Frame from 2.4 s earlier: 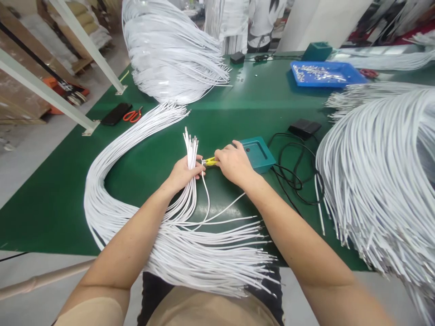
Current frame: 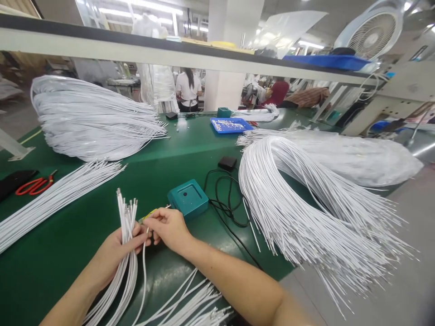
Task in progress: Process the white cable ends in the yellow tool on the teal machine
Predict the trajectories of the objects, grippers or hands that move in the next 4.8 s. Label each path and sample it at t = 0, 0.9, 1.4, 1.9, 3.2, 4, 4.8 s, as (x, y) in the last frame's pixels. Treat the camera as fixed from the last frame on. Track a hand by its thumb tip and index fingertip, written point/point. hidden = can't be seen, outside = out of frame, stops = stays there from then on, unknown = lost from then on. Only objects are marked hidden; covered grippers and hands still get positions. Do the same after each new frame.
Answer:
bunch of white cables: (128, 255) (125, 253) (122, 250) (122, 250) (121, 247) (107, 251) (109, 249)
yellow clip tool: (151, 215) (151, 215) (151, 215) (151, 215) (145, 215) (140, 214) (140, 214)
single white cable: (145, 276) (146, 272) (138, 269) (141, 266) (142, 259) (131, 271) hidden
left hand: (148, 232)/(138, 237) (143, 226)/(137, 232) (142, 229)/(131, 232) (138, 227)/(143, 212) (136, 222)/(134, 214) (123, 224)/(124, 213) (122, 221)/(127, 210)
right hand: (144, 223)/(147, 223) (143, 220)/(145, 226) (138, 214)/(142, 226) (142, 218)/(143, 226) (152, 208)/(151, 211) (121, 251)/(120, 251) (122, 252)/(132, 257)

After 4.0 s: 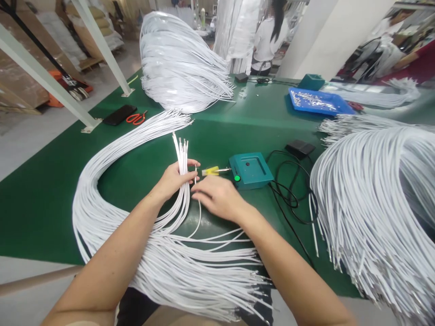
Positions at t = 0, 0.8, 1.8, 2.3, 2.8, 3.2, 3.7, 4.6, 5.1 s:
bunch of white cables: (184, 188) (187, 188) (192, 194) (194, 195) (192, 193) (193, 195) (188, 192) (187, 192) (186, 195)
single white cable: hidden (199, 205) (206, 215) (207, 216) (206, 213) (207, 215) (204, 210) (202, 211) (208, 199)
left hand: (199, 174)/(198, 164) (201, 170)/(202, 163) (211, 183)/(202, 178) (211, 185)/(203, 180) (208, 182)/(204, 174) (206, 184)/(209, 173) (202, 178)/(200, 169) stops
right hand: (198, 194)/(195, 194) (195, 195)/(201, 202) (213, 171)/(215, 182) (213, 172)/(214, 183) (214, 171)/(211, 178) (209, 179)/(208, 185) (218, 171)/(217, 171) (226, 163)/(230, 151) (200, 227)/(203, 229)

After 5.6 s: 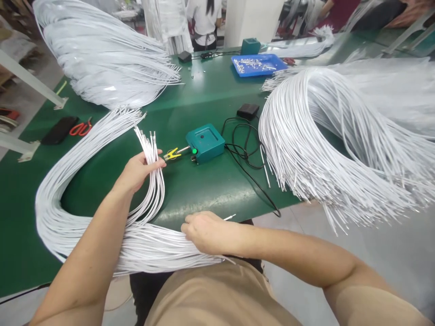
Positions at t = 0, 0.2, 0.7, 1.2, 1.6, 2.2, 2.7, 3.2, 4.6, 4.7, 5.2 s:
bunch of white cables: (156, 178) (156, 177) (153, 173) (150, 178) (153, 180) (160, 181) (159, 182) (162, 181) (160, 181) (161, 182) (165, 181)
teal machine: (205, 143) (205, 143) (205, 143) (202, 134) (204, 147) (212, 138) stops
yellow clip tool: (173, 155) (173, 155) (173, 155) (173, 155) (176, 159) hidden hidden (182, 148) (179, 157) stops
single white cable: hidden hidden (167, 182) (169, 185) (172, 188) (177, 188) (175, 187) (177, 189) (178, 188) stops
left hand: (163, 162)/(160, 152) (162, 158)/(162, 154) (161, 156)/(161, 154) (159, 161)/(153, 158) (162, 164)/(157, 160) (175, 162)/(167, 162) (172, 161)/(165, 161) (173, 163)/(168, 163) (171, 163)/(169, 155) (171, 163)/(168, 155) (176, 162)/(174, 156)
right hand: (190, 236)/(190, 237) (192, 230)/(192, 228) (158, 148)/(160, 152) (179, 155)/(172, 136) (200, 163)/(185, 142) (173, 156)/(175, 157) (170, 155)/(172, 158) (168, 149)/(175, 160) (180, 152)/(179, 152) (185, 151)/(185, 154) (189, 152)/(188, 155)

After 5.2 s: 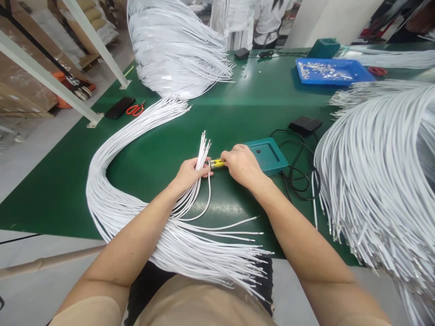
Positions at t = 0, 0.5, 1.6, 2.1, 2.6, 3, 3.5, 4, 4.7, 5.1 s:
left hand: (212, 168)/(210, 160) (212, 169)/(209, 161) (212, 166)/(210, 164) (215, 168)/(204, 168) (212, 166)/(203, 166) (216, 169)/(209, 168) (212, 166)/(202, 167) (212, 167)/(205, 165) (211, 167)/(210, 155) (211, 167)/(210, 156)
right hand: (228, 161)/(225, 163) (236, 150)/(240, 139) (214, 155)/(217, 160) (212, 157)/(212, 163) (213, 158)/(213, 162) (220, 148)/(213, 161) (216, 153)/(211, 159) (216, 150)/(212, 161) (214, 158)/(212, 166) (227, 159)/(225, 159)

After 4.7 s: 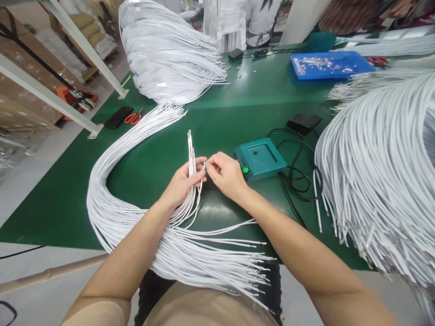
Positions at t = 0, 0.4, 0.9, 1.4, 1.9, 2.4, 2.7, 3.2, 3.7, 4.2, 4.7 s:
left hand: (206, 172)/(205, 160) (207, 172)/(206, 160) (210, 174)/(207, 163) (211, 175)/(208, 165) (205, 173)/(203, 160) (204, 174)/(206, 169) (206, 177)/(205, 170) (203, 170)/(199, 166) (212, 181)/(205, 174) (208, 172)/(200, 169) (209, 175)/(203, 173)
right hand: (209, 164)/(208, 171) (222, 163)/(221, 163) (228, 165)/(223, 165) (224, 161)/(225, 158) (214, 163)/(214, 160) (201, 192)/(204, 190) (198, 193)/(207, 197) (201, 194)/(206, 200) (204, 166)/(207, 168) (206, 164)/(206, 168) (207, 160)/(211, 173)

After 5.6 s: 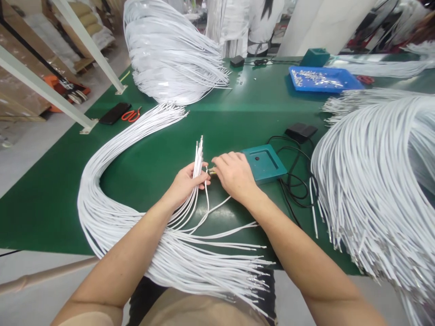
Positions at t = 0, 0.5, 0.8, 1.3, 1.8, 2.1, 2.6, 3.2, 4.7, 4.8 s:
left hand: (210, 175)/(207, 165) (211, 176)/(208, 167) (213, 178)/(209, 168) (209, 176)/(206, 166) (208, 173)/(209, 167) (216, 181)/(211, 176) (212, 175)/(205, 173) (215, 178)/(207, 177) (213, 179)/(210, 167) (214, 179)/(209, 168)
right hand: (216, 167)/(217, 167) (229, 168)/(225, 169) (225, 168)/(224, 168) (219, 167)/(218, 161) (199, 218)/(206, 222) (211, 168)/(213, 170) (212, 166)/(208, 167) (214, 161)/(213, 174) (228, 170)/(225, 170) (228, 170)/(226, 171)

